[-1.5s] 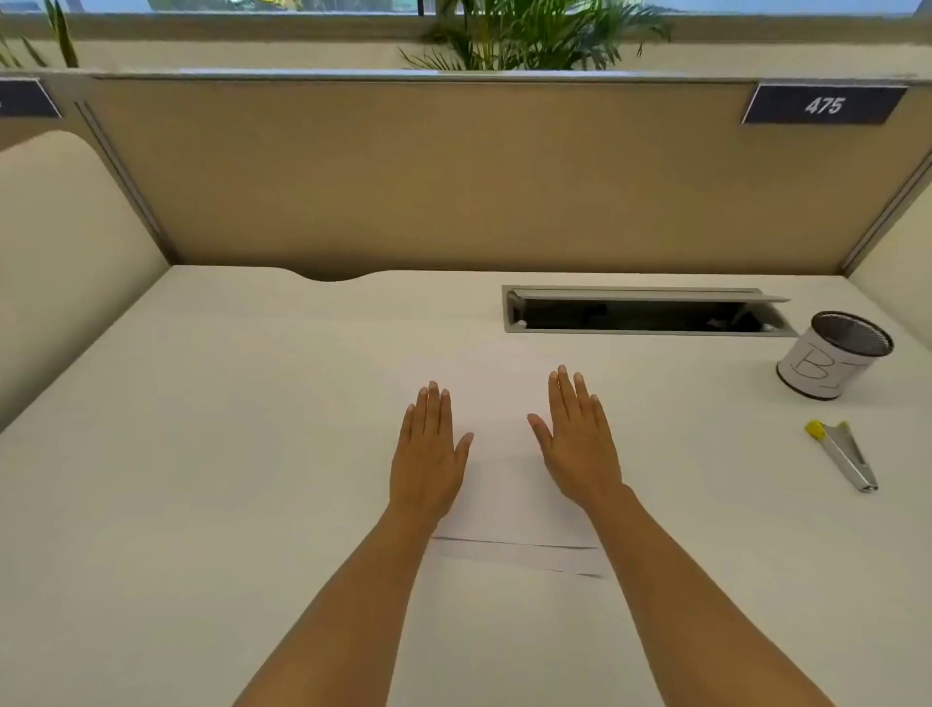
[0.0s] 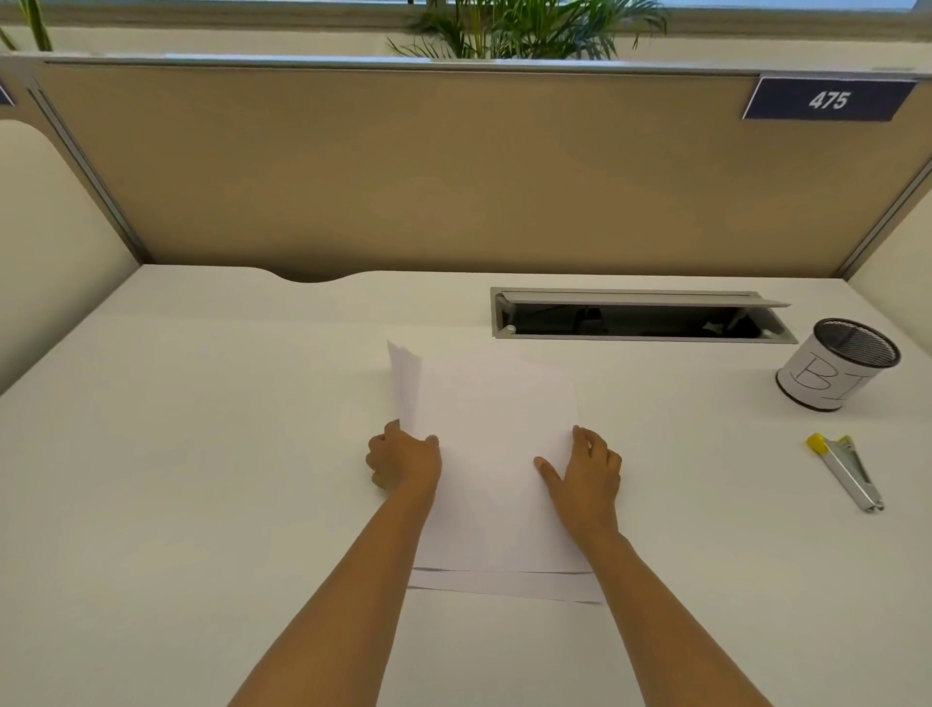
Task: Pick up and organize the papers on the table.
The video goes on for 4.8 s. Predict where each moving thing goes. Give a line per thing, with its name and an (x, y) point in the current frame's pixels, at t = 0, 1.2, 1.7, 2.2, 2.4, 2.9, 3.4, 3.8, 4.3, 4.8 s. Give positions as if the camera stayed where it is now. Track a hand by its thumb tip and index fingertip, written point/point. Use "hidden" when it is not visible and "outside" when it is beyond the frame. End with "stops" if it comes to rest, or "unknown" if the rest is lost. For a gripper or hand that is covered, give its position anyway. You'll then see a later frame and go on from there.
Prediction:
stack of white papers: (498, 469) (495, 421) (522, 311) (519, 345) (524, 347) (496, 287) (526, 379) (523, 427) (523, 353) (526, 364)
left hand: (430, 437)/(399, 432) (417, 393)/(417, 372) (447, 336)/(431, 299) (452, 337)/(453, 325) (454, 344)/(460, 353) (441, 336)/(443, 325) (390, 383)/(370, 359) (404, 416)/(396, 412) (417, 353)/(406, 334) (415, 361)/(421, 348)
right hand: (542, 453)/(583, 423) (574, 388)/(596, 357) (586, 340)/(599, 321) (573, 364)/(581, 350) (565, 384)/(574, 367) (589, 369)/(604, 346) (603, 394)/(612, 368) (602, 411)/(614, 395) (610, 372)/(623, 356) (604, 384)/(617, 371)

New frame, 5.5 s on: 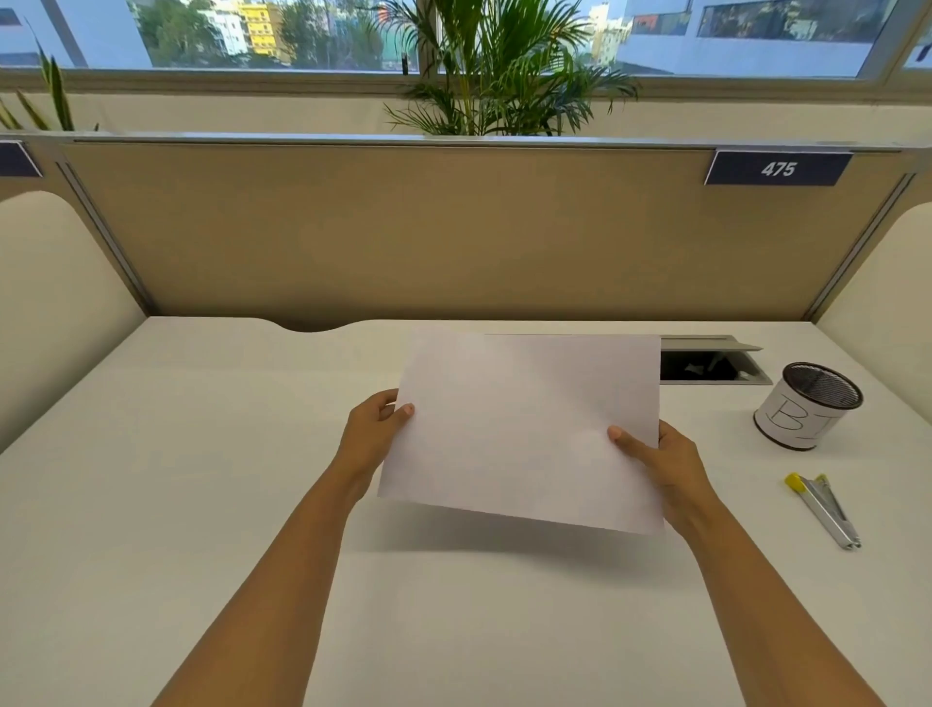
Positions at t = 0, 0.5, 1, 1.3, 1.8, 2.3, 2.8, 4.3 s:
stack of white papers: (524, 426) (523, 415) (523, 390) (505, 411) (458, 390) (507, 371) (499, 487) (513, 398)
left hand: (409, 403)/(410, 393) (415, 435)/(420, 419) (414, 388)/(389, 383) (415, 300)/(433, 321) (419, 305)/(424, 294) (427, 317)/(442, 303) (406, 414)/(421, 417) (423, 350)/(429, 340)
right hand: (611, 426)/(617, 414) (599, 444)/(610, 426) (615, 421)/(610, 420) (587, 432)/(580, 402) (570, 497)/(550, 417) (585, 391)/(571, 390) (557, 461)/(571, 448) (574, 428)/(578, 407)

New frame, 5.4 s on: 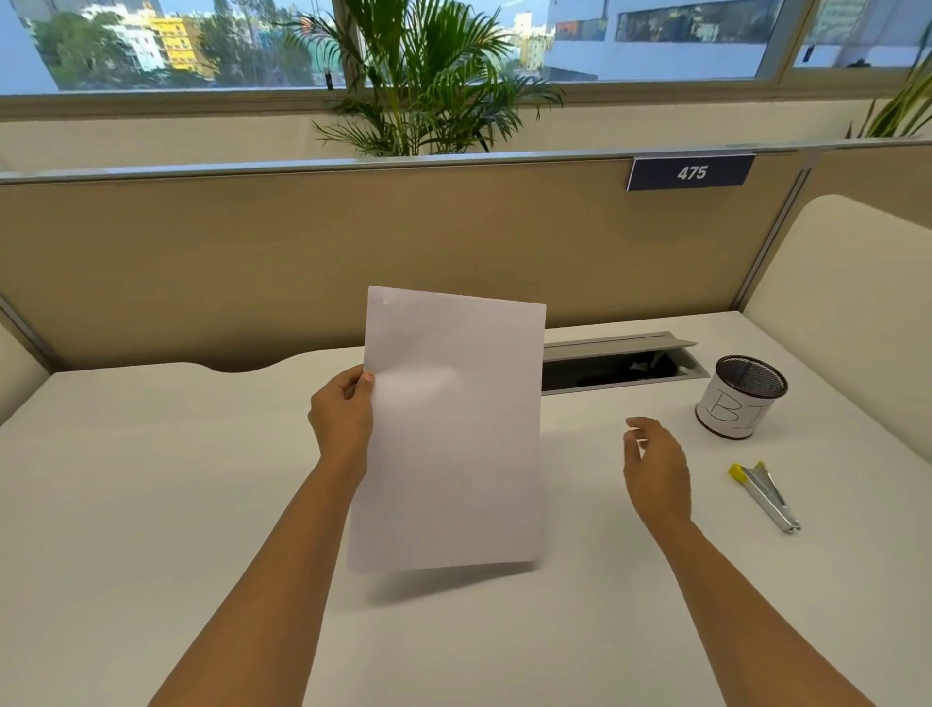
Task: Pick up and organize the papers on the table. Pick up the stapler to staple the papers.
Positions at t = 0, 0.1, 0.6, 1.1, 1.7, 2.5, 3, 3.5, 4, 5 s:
stack of white papers: (449, 430) (452, 426) (455, 425) (452, 442) (445, 453) (408, 470) (394, 462) (390, 459) (396, 462) (402, 464)
silver stapler with yellow tip: (766, 496) (766, 496) (747, 478) (686, 428) (538, 298) (509, 337) (513, 332) (490, 346) (484, 349) (482, 350)
left hand: (363, 372)/(365, 366) (368, 369)/(369, 362) (380, 361)/(380, 357) (383, 360)/(390, 354) (391, 357)/(403, 352) (424, 338)/(432, 344) (419, 343)/(425, 346) (423, 346)/(431, 352) (429, 350)/(436, 354) (429, 352)/(435, 357)
right hand: (635, 434)/(633, 421) (661, 443)/(664, 427) (746, 504)/(773, 490) (687, 427)/(679, 415) (519, 307)/(523, 300) (486, 347)/(485, 354) (491, 330)/(510, 359) (469, 354)/(474, 333) (459, 357)/(459, 345) (451, 359)/(462, 341)

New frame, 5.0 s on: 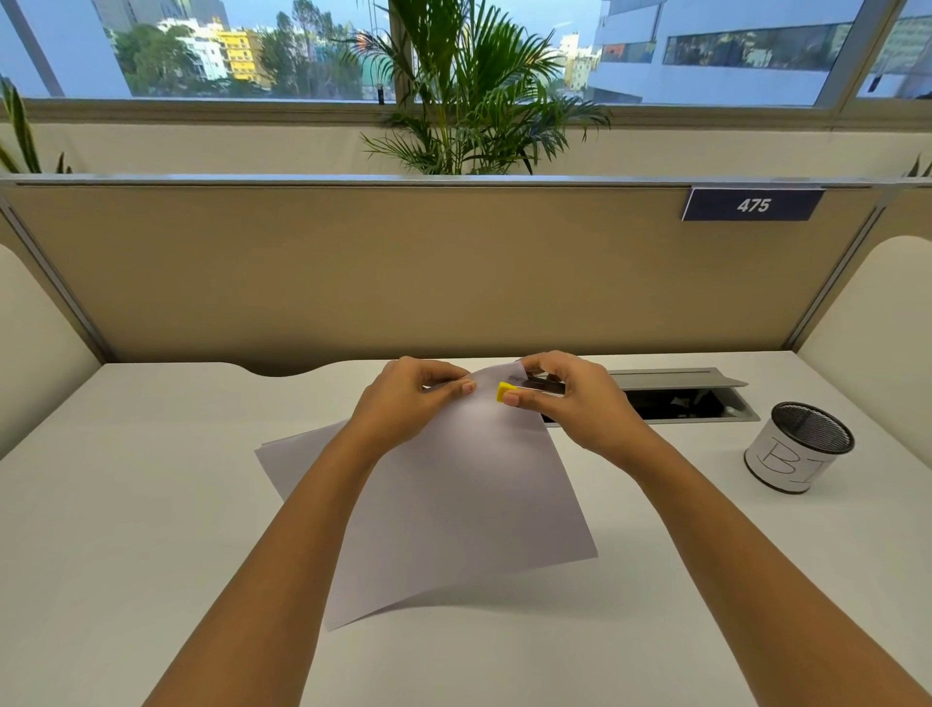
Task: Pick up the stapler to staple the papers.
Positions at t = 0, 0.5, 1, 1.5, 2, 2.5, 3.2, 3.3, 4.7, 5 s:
stack of white papers: (437, 496) (437, 497) (437, 500) (434, 511) (436, 515) (435, 518) (453, 514) (454, 514) (482, 459) (489, 441)
silver stapler with yellow tip: (533, 386) (530, 388) (532, 388) (527, 393) (520, 393) (538, 376) (584, 390) (591, 406) hidden (664, 562)
left hand: (473, 381)/(478, 385) (470, 381)/(476, 386) (469, 380)/(475, 388) (477, 376)/(474, 389) (472, 377)/(469, 387) (467, 372)/(464, 382) (441, 361)/(444, 364) (437, 359)/(440, 362) (409, 327)/(419, 333) (409, 311)/(419, 316)
right hand: (497, 390)/(507, 371) (498, 398)/(507, 368) (501, 401)/(507, 370) (494, 396)/(494, 377) (503, 407)/(512, 386) (527, 381)/(540, 366) (567, 395)/(574, 381) (576, 407)/(583, 394) (654, 404)/(602, 399) (580, 377)/(579, 363)

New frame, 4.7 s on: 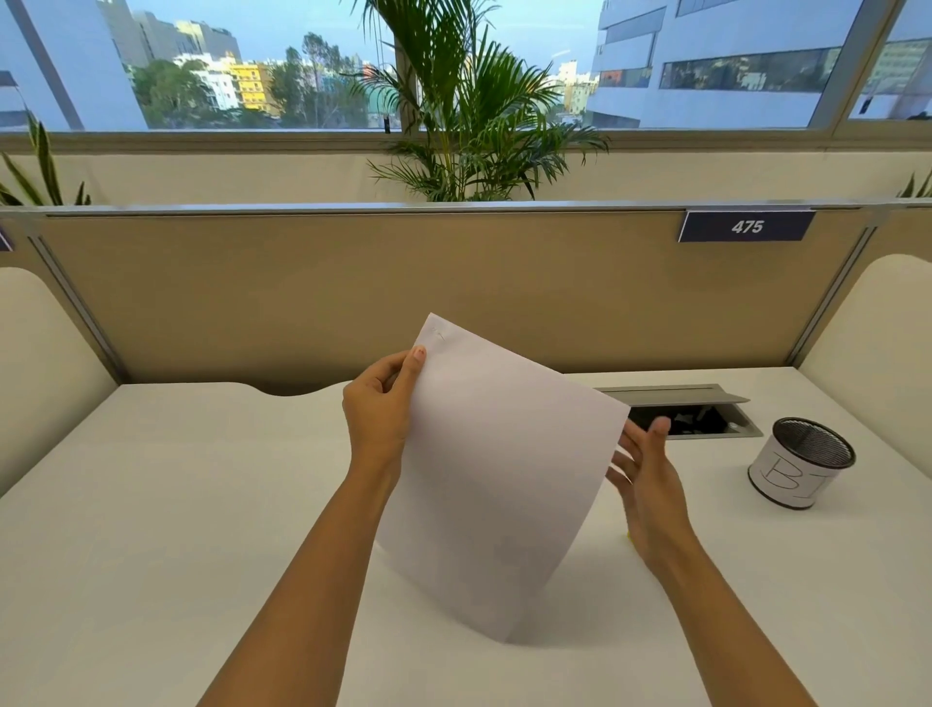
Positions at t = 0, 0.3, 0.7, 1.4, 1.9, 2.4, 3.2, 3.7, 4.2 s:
stack of white papers: (488, 474) (495, 456) (501, 433) (496, 442) (483, 433) (490, 453) (481, 469) (488, 487) (476, 566)
silver stapler with yellow tip: hidden (662, 569) (662, 569) (662, 569) (662, 569) (662, 569) (646, 541) (643, 513) (583, 405)
left hand: (418, 348)/(427, 353) (418, 332)/(427, 338) (428, 313)/(438, 325) (429, 309)/(439, 316) (427, 306)/(434, 310) (433, 325)/(440, 329) (434, 344)/(438, 346) (429, 354)/(436, 359) (450, 410)/(454, 415)
right hand: (653, 419)/(604, 416) (581, 394)/(580, 380) (588, 381)/(592, 370) (591, 371)/(598, 356) (598, 347)/(607, 324) (553, 348)/(549, 346) (631, 543)/(666, 526) (637, 505)/(665, 498) (596, 399)/(588, 397)

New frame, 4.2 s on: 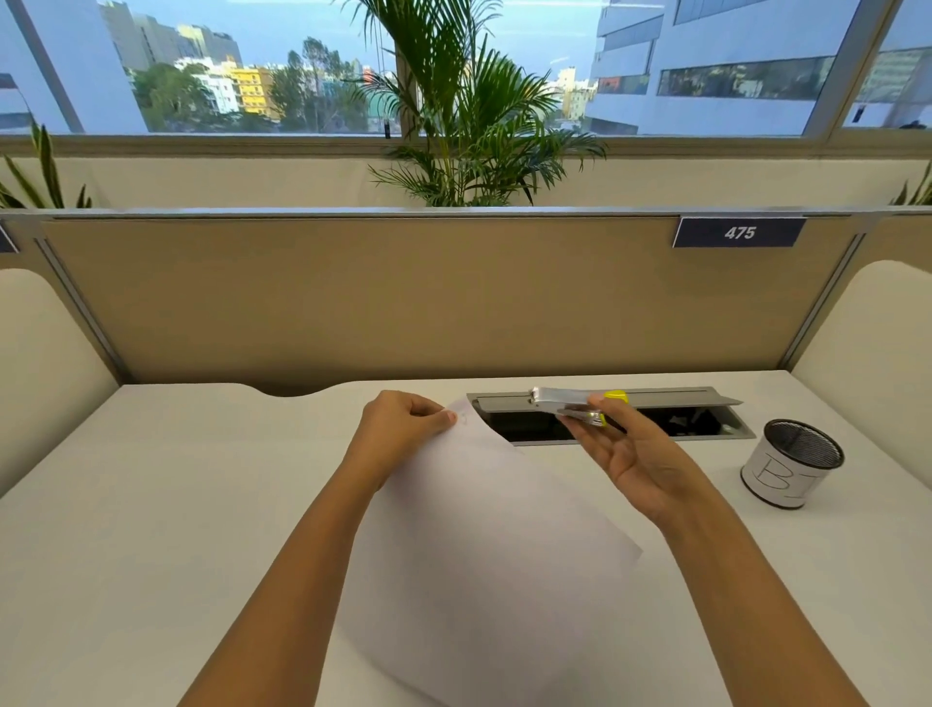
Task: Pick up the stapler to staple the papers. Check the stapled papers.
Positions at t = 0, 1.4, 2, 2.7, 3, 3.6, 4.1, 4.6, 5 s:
stack of white papers: (473, 561) (477, 590) (470, 590) (475, 553) (475, 531) (493, 472) (502, 496) (497, 508) (500, 520)
silver stapler with yellow tip: (577, 404) (528, 443) (555, 460) (650, 533) (662, 554) hidden hidden (712, 645) (712, 645)
left hand: (449, 409)/(452, 414) (457, 447)/(457, 457) (446, 440)/(448, 446) (429, 399)/(435, 403) (420, 384)/(425, 387) (406, 354)/(413, 360) (429, 451)/(422, 422) (409, 457)/(415, 465) (420, 487)/(424, 481)
right hand: (591, 399)/(583, 396) (542, 441)/(530, 443) (564, 451)/(562, 453) (638, 541)/(658, 536) (659, 571)/(681, 559) (562, 483)/(563, 451) (578, 492)/(582, 464) (569, 525)/(576, 497) (567, 529)/(577, 495)

